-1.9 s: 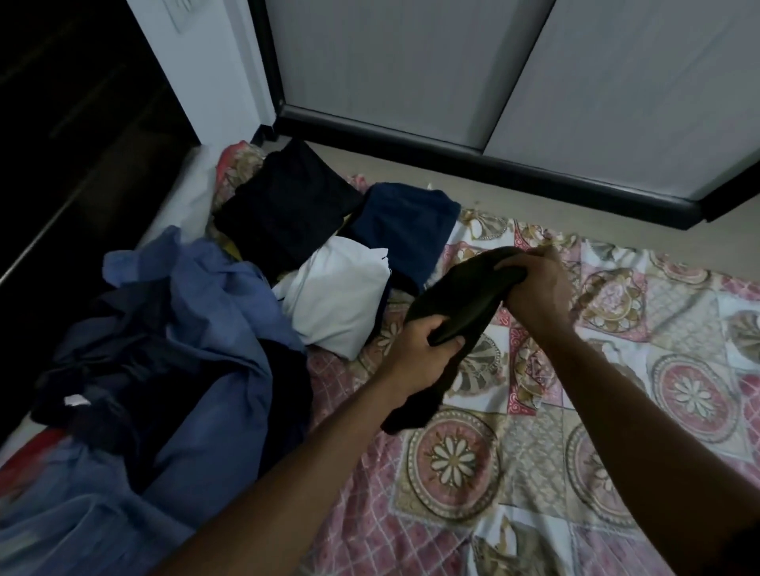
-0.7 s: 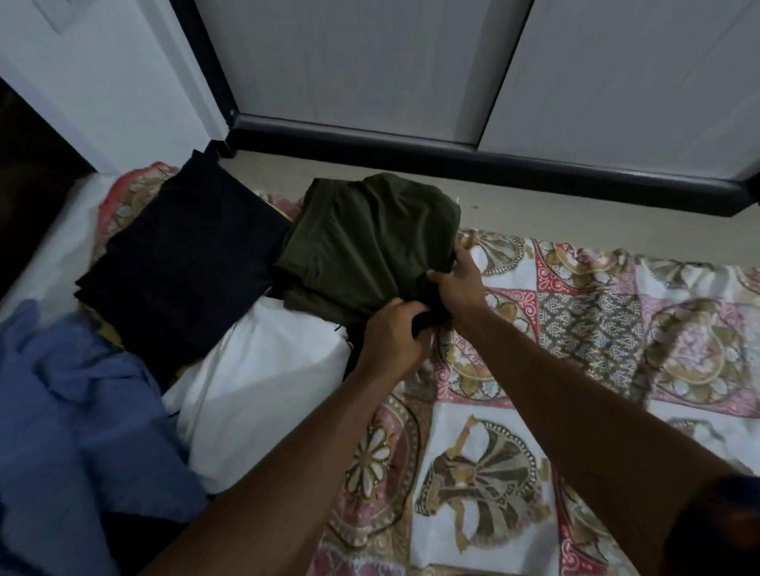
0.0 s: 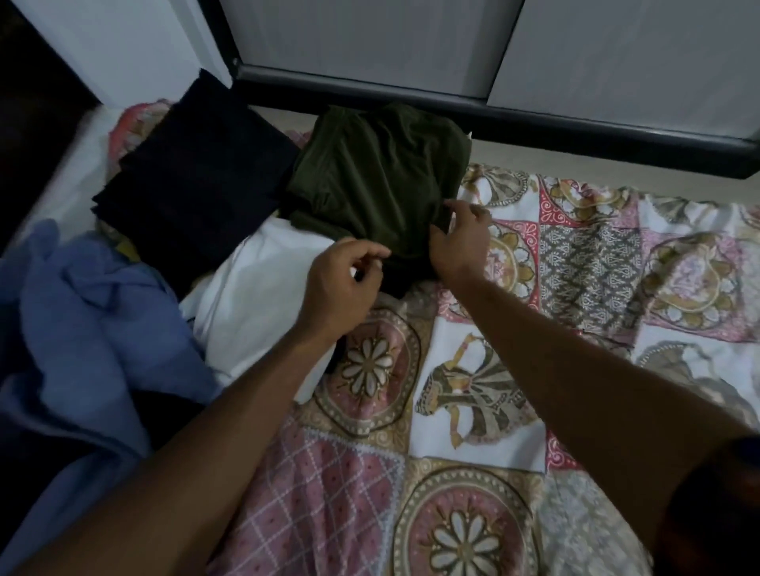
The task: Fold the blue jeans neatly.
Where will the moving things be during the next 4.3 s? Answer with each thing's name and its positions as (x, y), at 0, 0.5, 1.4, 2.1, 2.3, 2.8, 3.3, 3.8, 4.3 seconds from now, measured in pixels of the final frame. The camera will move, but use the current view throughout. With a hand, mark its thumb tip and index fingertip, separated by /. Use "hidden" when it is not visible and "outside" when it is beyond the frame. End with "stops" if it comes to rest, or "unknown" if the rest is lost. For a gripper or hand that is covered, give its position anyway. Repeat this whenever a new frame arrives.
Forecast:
blue jeans: (89, 356) (89, 356) outside outside outside outside hidden hidden hidden
left hand: (373, 262)/(385, 253) outside outside/(60, 559) outside outside unknown
right hand: (438, 233)/(442, 205) (48, 486)/(77, 386) outside outside outside unknown

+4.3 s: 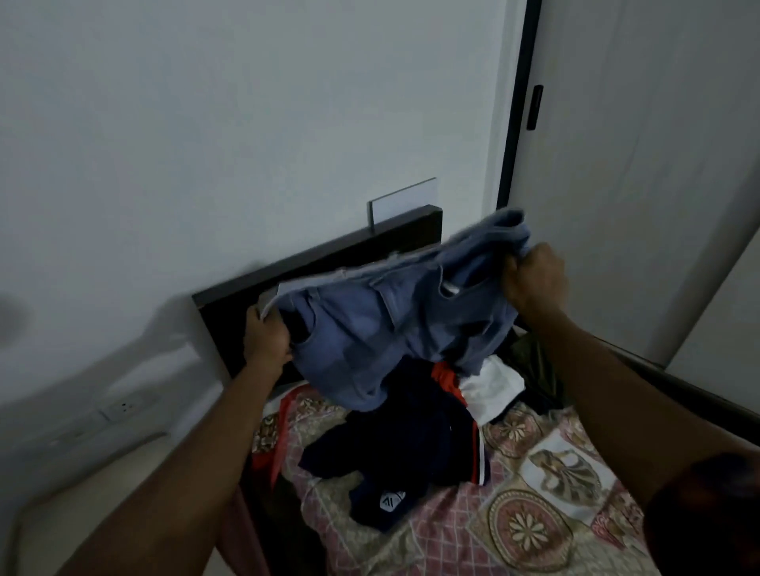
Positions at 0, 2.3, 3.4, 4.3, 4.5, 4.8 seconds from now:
blue jeans: (398, 318) outside outside outside outside outside
left hand: (277, 301)/(277, 306) (614, 358)/(617, 369) (716, 516)/(708, 535) outside/(758, 562) outside outside
right hand: (510, 243)/(520, 269) outside (731, 547)/(720, 549) outside outside outside

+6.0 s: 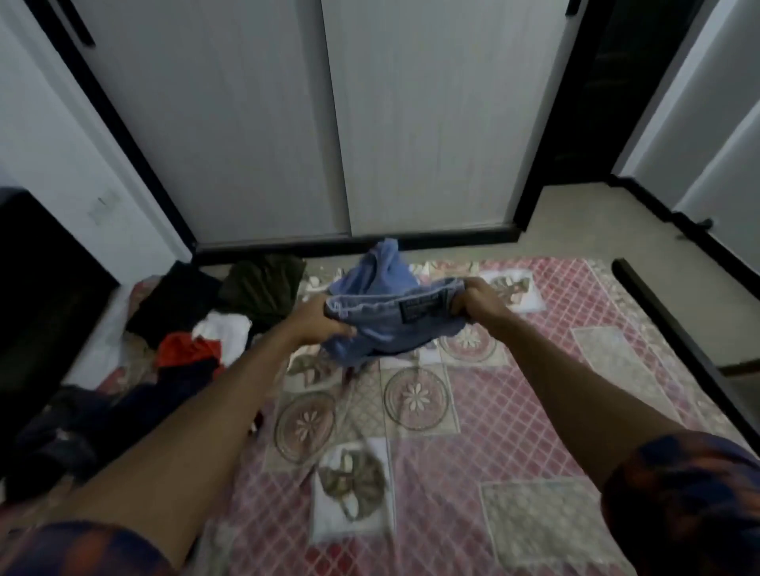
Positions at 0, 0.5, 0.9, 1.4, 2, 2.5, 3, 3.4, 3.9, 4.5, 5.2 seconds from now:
blue jeans: (382, 309) (392, 384) (381, 97) (383, 187) (390, 393) (397, 499) (381, 397) (380, 389) (379, 387) (380, 401) (373, 391)
left hand: (357, 339)/(353, 319) (348, 408)/(344, 411) (305, 0)/outside (317, 124)/(332, 103) (354, 468)/(367, 441) (360, 499)/(376, 480) (337, 309)/(328, 308) (385, 431)/(375, 416) (376, 505)/(384, 473) (356, 435)/(360, 431) (347, 355)/(343, 344)
right hand: (459, 308)/(447, 305) (444, 408)/(440, 407) outside (460, 119)/(439, 102) (465, 420)/(461, 415) (486, 480)/(472, 469) (404, 307)/(405, 298) (416, 410)/(408, 398) (433, 474)/(416, 465) (422, 418)/(424, 421) (395, 352)/(387, 343)

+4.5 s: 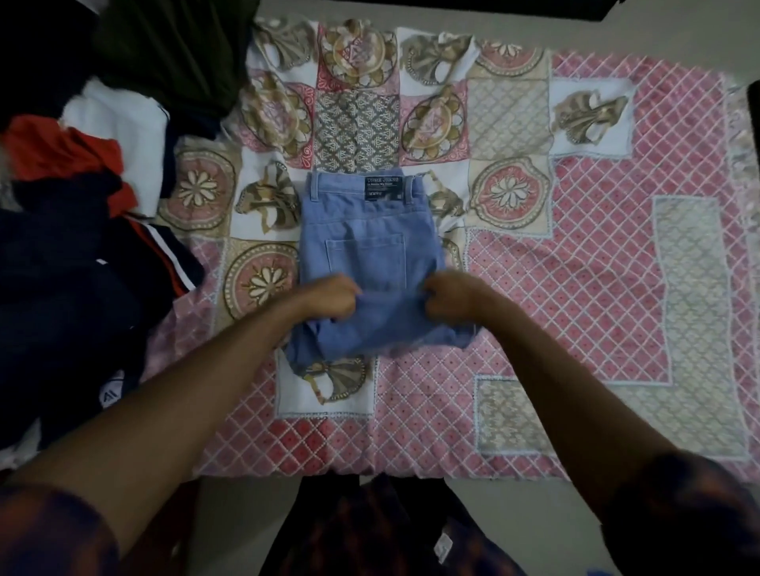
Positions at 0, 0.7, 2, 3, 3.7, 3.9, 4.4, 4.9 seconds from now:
blue jeans: (374, 271) (362, 235) (359, 235) (359, 235) (362, 236) (373, 237) (363, 224) (253, 108)
left hand: (335, 314)/(341, 315) (327, 181)/(321, 159) (67, 373)/(31, 356) (47, 266)/(43, 284) (333, 250)/(312, 248) (344, 260)/(306, 246) (359, 310)/(331, 230) (184, 157)/(185, 142)
right hand: (434, 304)/(435, 311) (402, 184)/(391, 165) (145, 315)/(127, 289) (122, 323)/(120, 321) (398, 244)/(445, 250) (412, 247)/(457, 269) (393, 225)/(424, 224) outside/(300, 3)

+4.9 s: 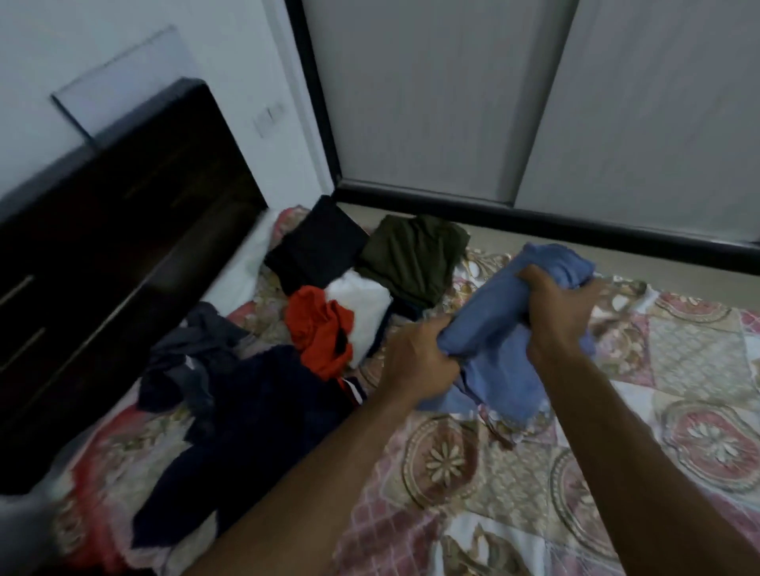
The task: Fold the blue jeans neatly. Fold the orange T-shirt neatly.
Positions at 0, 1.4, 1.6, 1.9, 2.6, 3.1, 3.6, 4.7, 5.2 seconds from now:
blue jeans: (511, 327) (380, 291) (358, 246) (302, 174) (449, 335) stops
orange T-shirt: (319, 330) (319, 330) (319, 330) (319, 330) (319, 330) (319, 330) (301, 322) outside outside
left hand: (451, 350)/(451, 338) (349, 320)/(359, 304) (329, 288)/(342, 271) (292, 211)/(301, 190) (431, 351)/(429, 328) (382, 321)/(375, 304) (309, 350)/(303, 346) (621, 494)/(608, 503) outside/(612, 538)

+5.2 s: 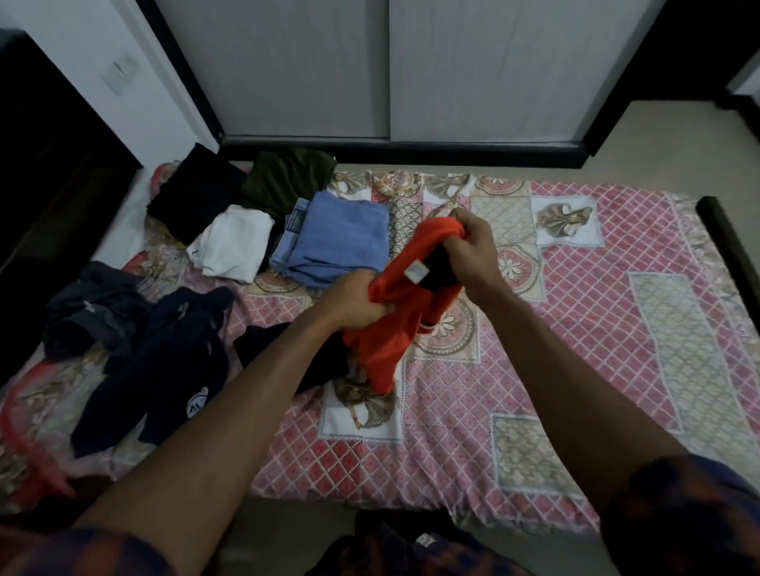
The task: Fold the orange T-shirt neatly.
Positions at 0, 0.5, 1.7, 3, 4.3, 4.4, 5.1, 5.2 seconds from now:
orange T-shirt: (404, 303) (425, 292) (650, 404) (563, 328) (553, 360) (541, 365) (565, 334) (566, 336)
left hand: (397, 306)/(391, 295) (376, 273)/(378, 265) (448, 270)/(466, 236) (506, 355)/(469, 338) (537, 319)/(545, 291) (547, 301)/(551, 273) (594, 252)/(591, 243) (615, 289)/(616, 278)
right hand: (443, 240)/(442, 241) (563, 185)/(566, 201) outside (625, 375)/(658, 359) (647, 322)/(679, 328) (660, 300)/(685, 320) (677, 304)/(693, 301) (686, 302)/(698, 302)

